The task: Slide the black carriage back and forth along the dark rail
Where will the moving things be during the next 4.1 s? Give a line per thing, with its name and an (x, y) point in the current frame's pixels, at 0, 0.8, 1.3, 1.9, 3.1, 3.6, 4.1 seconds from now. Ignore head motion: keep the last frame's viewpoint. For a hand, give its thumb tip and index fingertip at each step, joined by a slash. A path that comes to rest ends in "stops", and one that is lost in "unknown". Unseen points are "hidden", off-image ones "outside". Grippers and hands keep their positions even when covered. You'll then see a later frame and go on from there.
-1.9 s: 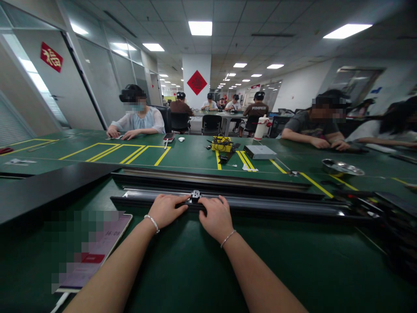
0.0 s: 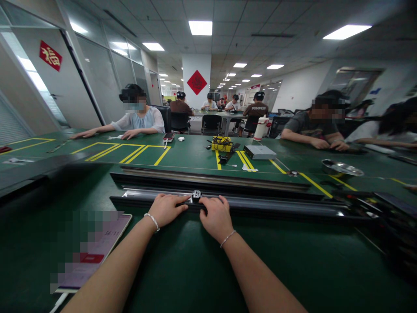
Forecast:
left hand: (187, 206)/(190, 197) (187, 206)/(191, 197) (187, 206)/(191, 196) (191, 207)/(189, 206) stops

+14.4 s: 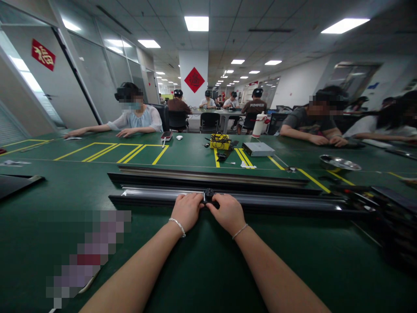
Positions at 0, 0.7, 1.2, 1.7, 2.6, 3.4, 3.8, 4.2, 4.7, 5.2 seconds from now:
left hand: (201, 204)/(202, 203) (201, 205)/(203, 203) (201, 205)/(205, 203) (199, 205)/(204, 203) (189, 207)/(196, 203) (198, 208)/(195, 206) stops
right hand: (209, 204)/(213, 204) (209, 204)/(214, 203) (210, 205)/(217, 204) (210, 205)/(216, 205) (204, 208)/(204, 206) (207, 208)/(205, 205) (206, 208)/(207, 206) stops

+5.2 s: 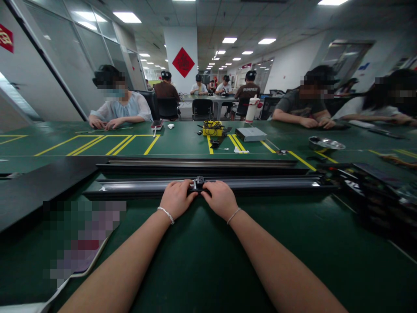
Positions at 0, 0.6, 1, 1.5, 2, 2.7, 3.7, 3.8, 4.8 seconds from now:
left hand: (196, 193)/(193, 184) (199, 195)/(197, 179) stops
right hand: (203, 193)/(204, 192) (204, 191)/(210, 176) (216, 195)/(220, 177) stops

